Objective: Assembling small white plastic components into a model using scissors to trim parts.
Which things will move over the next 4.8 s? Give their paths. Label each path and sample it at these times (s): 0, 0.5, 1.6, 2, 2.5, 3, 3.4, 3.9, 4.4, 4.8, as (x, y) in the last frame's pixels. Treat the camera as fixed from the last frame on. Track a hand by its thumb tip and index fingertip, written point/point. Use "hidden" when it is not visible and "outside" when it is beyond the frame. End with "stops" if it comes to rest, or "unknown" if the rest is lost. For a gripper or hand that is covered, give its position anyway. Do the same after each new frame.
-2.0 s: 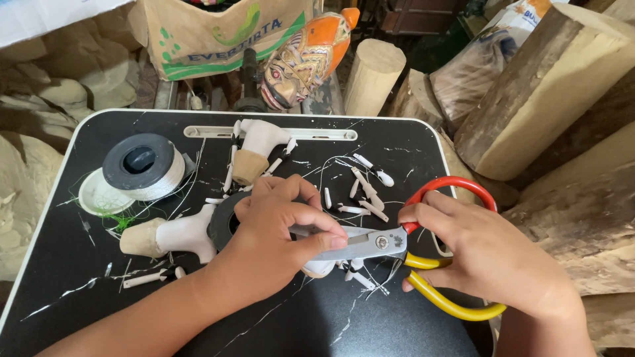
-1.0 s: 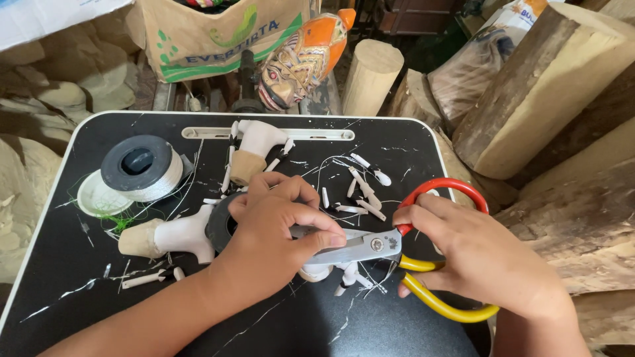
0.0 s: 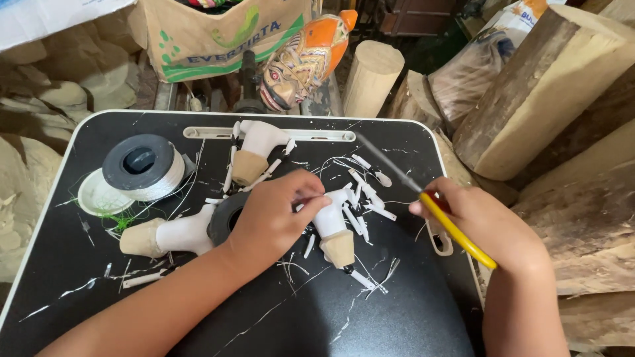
scissors with red and yellow handles: (425, 196) (415, 201) (415, 210) stops
white puppet torso with wooden base: (331, 223) (331, 223) (330, 232) (332, 233) (327, 237) (331, 242) (329, 242) (329, 237) (349, 234) (312, 236)
left hand: (327, 201)/(323, 196) (298, 209)/(323, 163) (342, 255)/(305, 213) (338, 256)/(309, 231) (339, 263)/(305, 229) (342, 270)/(309, 229) (346, 271)/(308, 230) (340, 267)/(308, 219) (336, 268)/(318, 218) (322, 265)/(303, 225)
right hand: (415, 212)/(427, 214) (409, 220)/(431, 201) (355, 222)/(366, 208) (359, 222)/(359, 202) (366, 216)/(357, 204) (373, 213)/(368, 214) (373, 212)/(364, 210) (337, 281)/(354, 210) (381, 250)/(378, 197) (355, 217)/(353, 224)

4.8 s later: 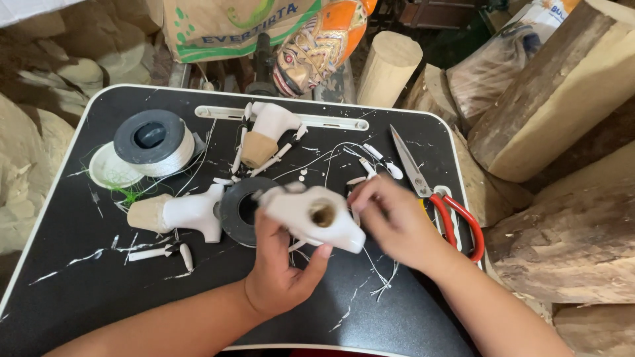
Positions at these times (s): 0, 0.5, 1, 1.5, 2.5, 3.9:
white puppet torso with wooden base: (316, 218) (330, 231) (345, 226) (361, 199) (336, 203) (324, 201)
left hand: (324, 248)/(307, 207) (337, 259)/(306, 209) (350, 269)/(309, 206) (325, 267)/(294, 199) (316, 217)/(326, 195) (311, 216)/(319, 196)
right hand: (361, 203)/(358, 210) (323, 258)/(337, 227) (352, 254)/(340, 193) (362, 216)/(361, 175) (394, 179)/(394, 145) (361, 210)/(361, 187)

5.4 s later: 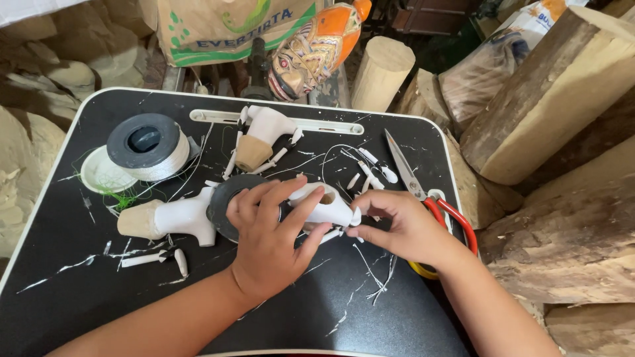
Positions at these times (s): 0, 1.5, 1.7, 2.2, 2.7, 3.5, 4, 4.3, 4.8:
white puppet torso with wooden base: (323, 207) (314, 205) (308, 213) (325, 204) (362, 179) (347, 190) (302, 219) (291, 210) (291, 210)
left hand: (327, 220)/(322, 193) (309, 232)/(326, 212) (311, 243)/(333, 208) (316, 269)/(330, 215) (212, 218)/(190, 200) (273, 171)/(270, 176) (294, 216)/(294, 221) (355, 332)/(352, 329) (314, 280)/(327, 276)
right hand: (348, 235)/(349, 220) (370, 201)/(359, 193) (350, 218)/(338, 199) (335, 217)/(365, 163) (352, 192)/(394, 146) (342, 209)/(379, 153) (313, 253)/(324, 181) (323, 274)/(322, 267) (380, 221)/(389, 248)

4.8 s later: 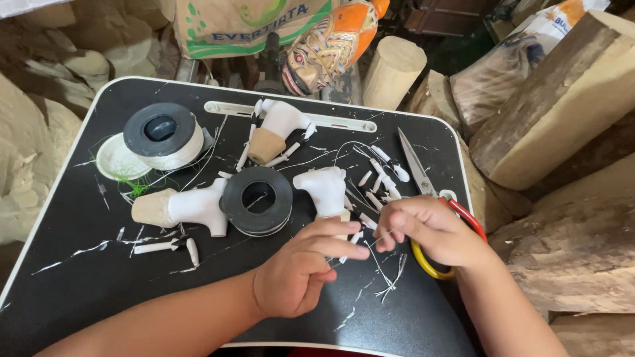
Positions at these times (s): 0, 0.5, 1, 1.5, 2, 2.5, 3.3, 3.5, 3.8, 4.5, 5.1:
small wooden puppet arm piece: hidden hidden hidden (368, 240) (373, 232) (378, 224) (366, 236) (368, 235) (368, 235) hidden hidden
left hand: (328, 271)/(340, 268) (327, 235)/(330, 232) (349, 252)/(356, 255) (347, 250)/(342, 250) (346, 260)/(345, 259) (325, 229)/(324, 224) (332, 241)/(341, 221) (345, 235)/(352, 232) (345, 243)/(352, 232) (340, 259)/(380, 256) (345, 225)/(356, 231)
right hand: (395, 216)/(402, 243) (411, 206)/(418, 221) (391, 220)/(372, 224) (347, 246)/(340, 246) (341, 265)/(348, 263) (355, 232)/(360, 237) (346, 248)/(352, 252) (347, 245)/(351, 249) (347, 246)/(352, 249) (366, 256)/(346, 258) (363, 241)/(363, 247)

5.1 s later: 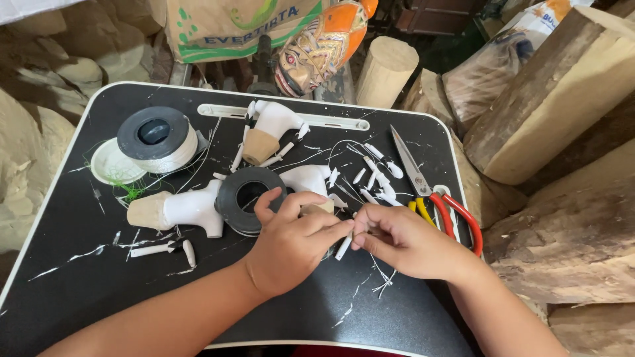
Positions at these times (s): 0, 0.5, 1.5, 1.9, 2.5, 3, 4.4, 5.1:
thin green thread: hidden (347, 219) (347, 221) (351, 220) (346, 227) (367, 242) (350, 224) hidden
small wooden puppet arm piece: hidden (360, 220) (361, 220) (362, 222) (375, 221) (364, 221) (374, 223) hidden
left hand: (338, 222)/(350, 228) (340, 218)/(343, 210) (335, 222)/(341, 222) (341, 234)/(345, 205) (329, 228)/(328, 230) (319, 233)/(328, 203) (337, 219)/(344, 223) (330, 218)/(344, 220)
right hand: (357, 238)/(357, 243) (360, 221)/(360, 227) (364, 219)/(363, 224) (367, 215)/(362, 222) (357, 228)/(361, 234) (373, 213)/(376, 224) (362, 227)/(364, 233) (340, 238)/(332, 202)

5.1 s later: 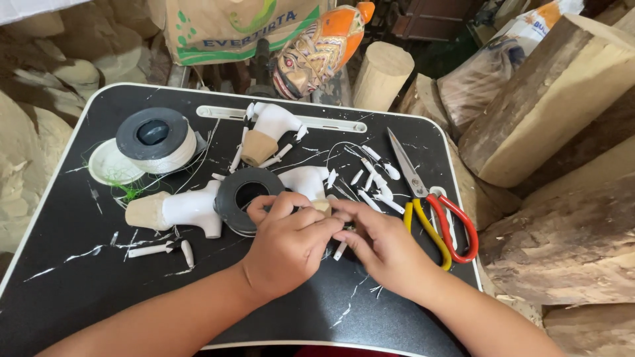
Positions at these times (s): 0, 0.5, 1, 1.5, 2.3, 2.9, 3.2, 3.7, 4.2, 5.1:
thin green thread: hidden hidden hidden (349, 223) (340, 221) (351, 220) (344, 223) (348, 229) (345, 230) (360, 246)
left hand: (329, 217)/(343, 219) (334, 226)/(338, 229) (334, 226)/(339, 230) (337, 223)/(345, 201) (329, 220)/(336, 223) (327, 232)/(334, 211) (334, 226)/(337, 217) (337, 228)/(340, 225) (330, 225)/(333, 231) (341, 226)/(342, 236)
right hand: (338, 237)/(331, 202) (343, 228)/(341, 230) (345, 226)/(343, 230) (359, 219)/(351, 222) (347, 226)/(343, 223) (355, 223)/(357, 229) (348, 225)/(352, 228) (349, 230)/(351, 232) (346, 231)/(352, 232) (356, 234)/(356, 241)

